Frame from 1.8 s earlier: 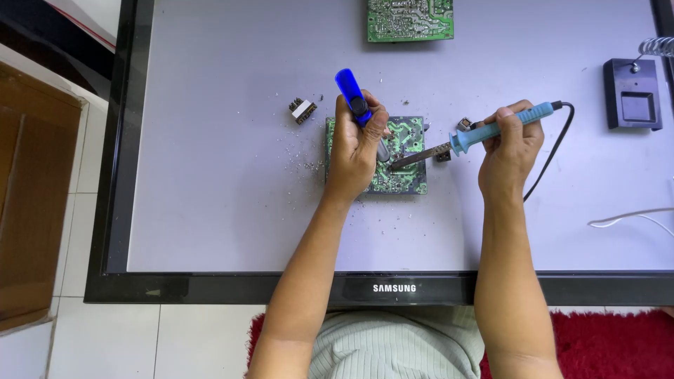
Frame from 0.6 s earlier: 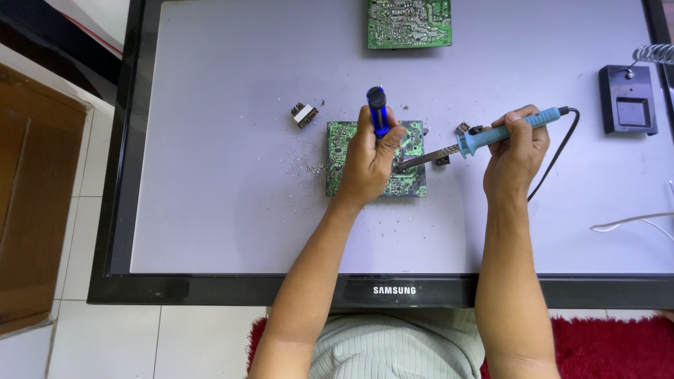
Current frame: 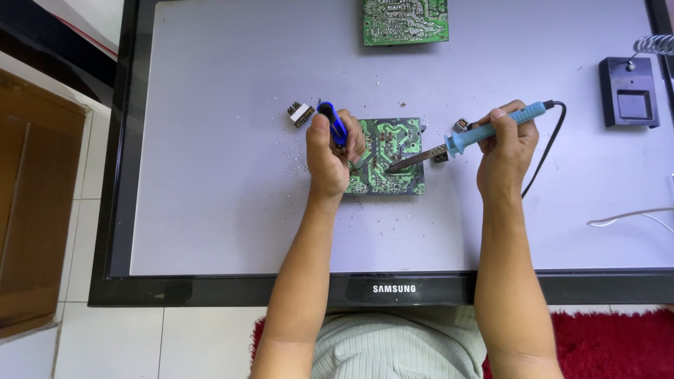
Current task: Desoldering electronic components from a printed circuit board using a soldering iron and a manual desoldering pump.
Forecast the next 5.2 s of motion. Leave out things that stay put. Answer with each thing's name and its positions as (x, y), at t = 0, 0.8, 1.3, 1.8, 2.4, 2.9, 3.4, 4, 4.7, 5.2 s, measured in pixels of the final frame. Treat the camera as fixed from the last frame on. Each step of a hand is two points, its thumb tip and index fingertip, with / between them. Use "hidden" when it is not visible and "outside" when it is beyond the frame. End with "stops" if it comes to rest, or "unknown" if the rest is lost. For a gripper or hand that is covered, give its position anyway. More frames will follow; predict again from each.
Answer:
light blue soldering iron: (470, 137) (468, 136) (474, 135) (472, 135) (471, 136) (475, 136) (471, 137) (484, 138) (468, 140) (466, 138)
blue and silver desoldering pump: (341, 138) (360, 126) (348, 120) (360, 121) (362, 123) (363, 123) (364, 123) (385, 132) (344, 137) (356, 126)
left hand: (314, 114)/(350, 147) (360, 117)/(379, 128) (367, 114)/(363, 103) (379, 117)/(375, 107) (380, 117)/(377, 108) (380, 116)/(377, 107) (382, 118)/(379, 109) (406, 134)/(402, 133) (328, 122)/(357, 144) (362, 117)/(379, 123)
right hand: (495, 109)/(488, 122) (495, 110)/(489, 121) (501, 108)/(493, 119) (498, 109)/(494, 120) (498, 108)/(492, 120) (501, 109)/(495, 120) (495, 110)/(491, 122) (513, 114)/(511, 124) (491, 114)/(487, 125) (490, 112)/(485, 123)

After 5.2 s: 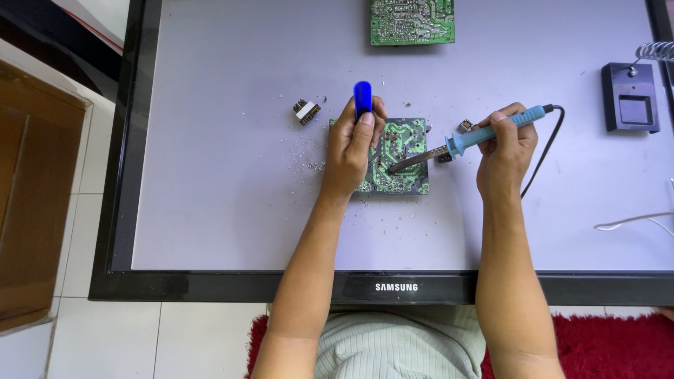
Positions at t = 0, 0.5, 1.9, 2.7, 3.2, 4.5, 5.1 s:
light blue soldering iron: (471, 139) (471, 140) (477, 140) (491, 136) (486, 136) (465, 144) (469, 144)
blue and silver desoldering pump: (365, 123) (353, 117) (373, 122) (389, 129) (361, 130) (345, 117) (343, 117)
left hand: (371, 114)/(387, 120) (377, 115)/(374, 105) (395, 119)/(391, 108) (411, 131)/(409, 122) (365, 122)/(382, 136) (356, 110)/(364, 106) (350, 104)/(361, 102)
right hand: (495, 113)/(490, 124) (495, 115)/(491, 125) (503, 114)/(499, 124) (524, 114)/(523, 125) (513, 111)/(509, 122) (485, 114)/(487, 119) (490, 113)/(493, 117)

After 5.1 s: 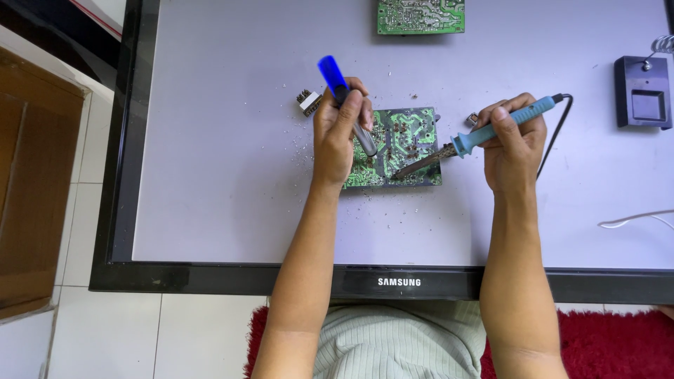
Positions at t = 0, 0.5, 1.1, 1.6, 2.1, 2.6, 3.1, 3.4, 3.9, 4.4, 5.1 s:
blue and silver desoldering pump: (349, 108) (330, 118) (330, 118) (333, 112) (343, 109) (359, 109) (374, 113) (374, 113) (376, 114) (377, 114) (385, 117)
left hand: (356, 95)/(367, 93) (310, 90)/(328, 89) (313, 91)/(331, 87) (309, 83)/(323, 79) (333, 83)/(342, 78) (370, 93)/(370, 81) (392, 105)/(389, 88) (391, 106)/(390, 90) (393, 107)/(390, 90) (395, 107)/(392, 91) (404, 111)/(402, 97)
right hand: (500, 106)/(502, 111) (504, 105)/(506, 110) (495, 108)/(501, 114) (499, 104)/(502, 110) (502, 104)/(505, 108) (499, 105)/(502, 111) (500, 106)/(504, 111) (494, 113)/(504, 112) (493, 131)/(512, 118) (494, 126)/(513, 113) (503, 105)/(516, 101)

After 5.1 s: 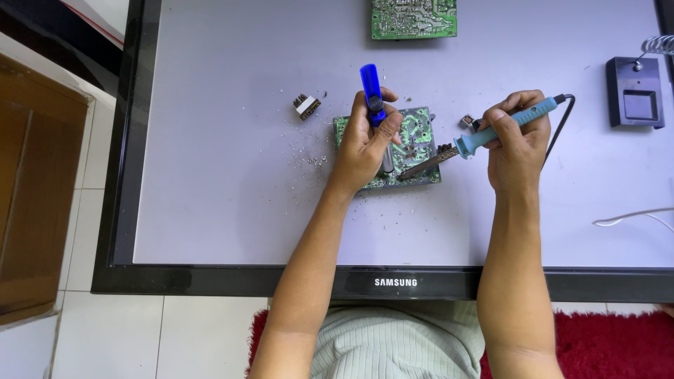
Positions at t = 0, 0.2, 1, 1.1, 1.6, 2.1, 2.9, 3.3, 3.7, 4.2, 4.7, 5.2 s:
light blue soldering iron: (478, 139) (479, 138) (479, 133) (471, 139) (465, 135) (465, 134) (480, 120) (478, 99) (494, 91) (476, 89) (436, 110) (437, 107)
blue and silver desoldering pump: (378, 120) (387, 125) (341, 124) (343, 125) (359, 121) (352, 114) (322, 122) (330, 150) (324, 136) (333, 118) (336, 158) (342, 125)
small black transformer component: hidden hidden (445, 152) (445, 152) (445, 152) (445, 152) (445, 152) (445, 152) (445, 152) (457, 172) hidden hidden
left hand: (397, 114)/(395, 101) (407, 122)/(407, 113) (321, 112)/(351, 136) (320, 105)/(353, 135) (366, 115)/(376, 125) (365, 105)/(372, 110) (340, 124)/(333, 119) (346, 161)/(329, 151) (338, 144)/(339, 120) (345, 124)/(339, 119) (352, 162)/(337, 151) (356, 125)/(359, 105)
right hand: (495, 107)/(507, 103) (495, 107)/(507, 104) (499, 106)/(510, 107) (490, 106)/(498, 106) (484, 107)/(490, 105) (483, 107)/(489, 106) (509, 96)/(507, 105) (511, 97)/(496, 93) (529, 100)/(512, 90) (475, 104)/(473, 99) (422, 132)/(414, 125) (424, 132)/(417, 126)

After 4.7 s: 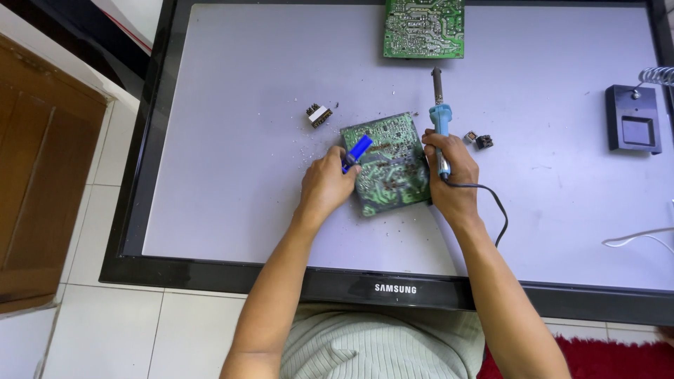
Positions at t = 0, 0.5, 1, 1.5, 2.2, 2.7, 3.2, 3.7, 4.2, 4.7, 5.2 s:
light blue soldering iron: (441, 124) (443, 122) (448, 126) (457, 131) (452, 133) (447, 121) (451, 127) (446, 132) (444, 140) stops
blue and silver desoldering pump: (343, 165) (351, 135) (327, 165) (329, 133) (325, 135) (331, 133) (331, 136) (315, 128) (296, 85) (328, 94) (337, 98)
left hand: (359, 170)/(345, 159) (364, 136)/(368, 117) (341, 172)/(331, 157) (342, 141)/(334, 123) (340, 139)/(331, 129) (345, 140)/(338, 129) (344, 142)/(337, 130) (334, 126)/(316, 111) (299, 70)/(293, 59) (336, 84)/(328, 77) (348, 88)/(340, 80)
right hand: (427, 144)/(420, 138) (430, 145)/(423, 138) (434, 146)/(429, 140) (443, 148)/(443, 132) (483, 122)/(462, 124) (477, 105)/(459, 113) (479, 109)/(464, 117) (471, 116)/(460, 123) (466, 145)/(459, 140) (463, 151)/(457, 143) (460, 159)/(454, 148)

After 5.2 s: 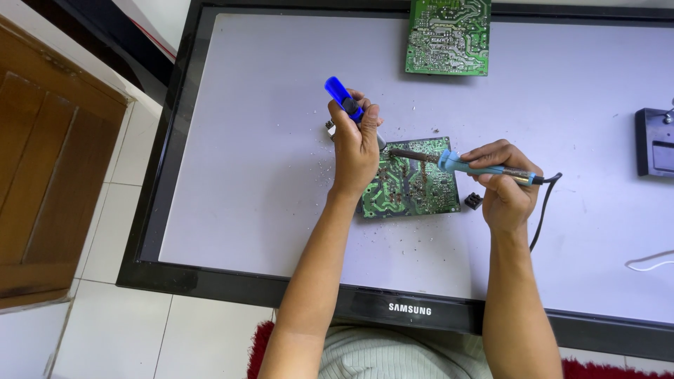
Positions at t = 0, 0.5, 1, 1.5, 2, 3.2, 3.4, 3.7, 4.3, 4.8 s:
light blue soldering iron: (462, 165) (462, 167) (469, 165) (482, 156) (478, 152) (476, 150) (481, 153) (479, 152) (477, 153) (467, 163)
blue and silver desoldering pump: (357, 115) (359, 115) (361, 116) (374, 120) (362, 118) (361, 118) (362, 118) stops
left hand: (369, 106)/(361, 97) (372, 108)/(365, 98) (375, 109)/(366, 99) (390, 116)/(380, 106) (379, 110)/(381, 107) (376, 108)/(370, 101) (379, 110)/(371, 103) stops
right hand: (481, 180)/(475, 169) (479, 192)/(475, 172) (484, 177)/(495, 159) (503, 151)/(513, 149) (504, 143)/(511, 141) (509, 138)/(512, 141) (515, 138)/(519, 140) (511, 139)/(515, 141) (496, 139)/(510, 143) (478, 152)/(496, 156)

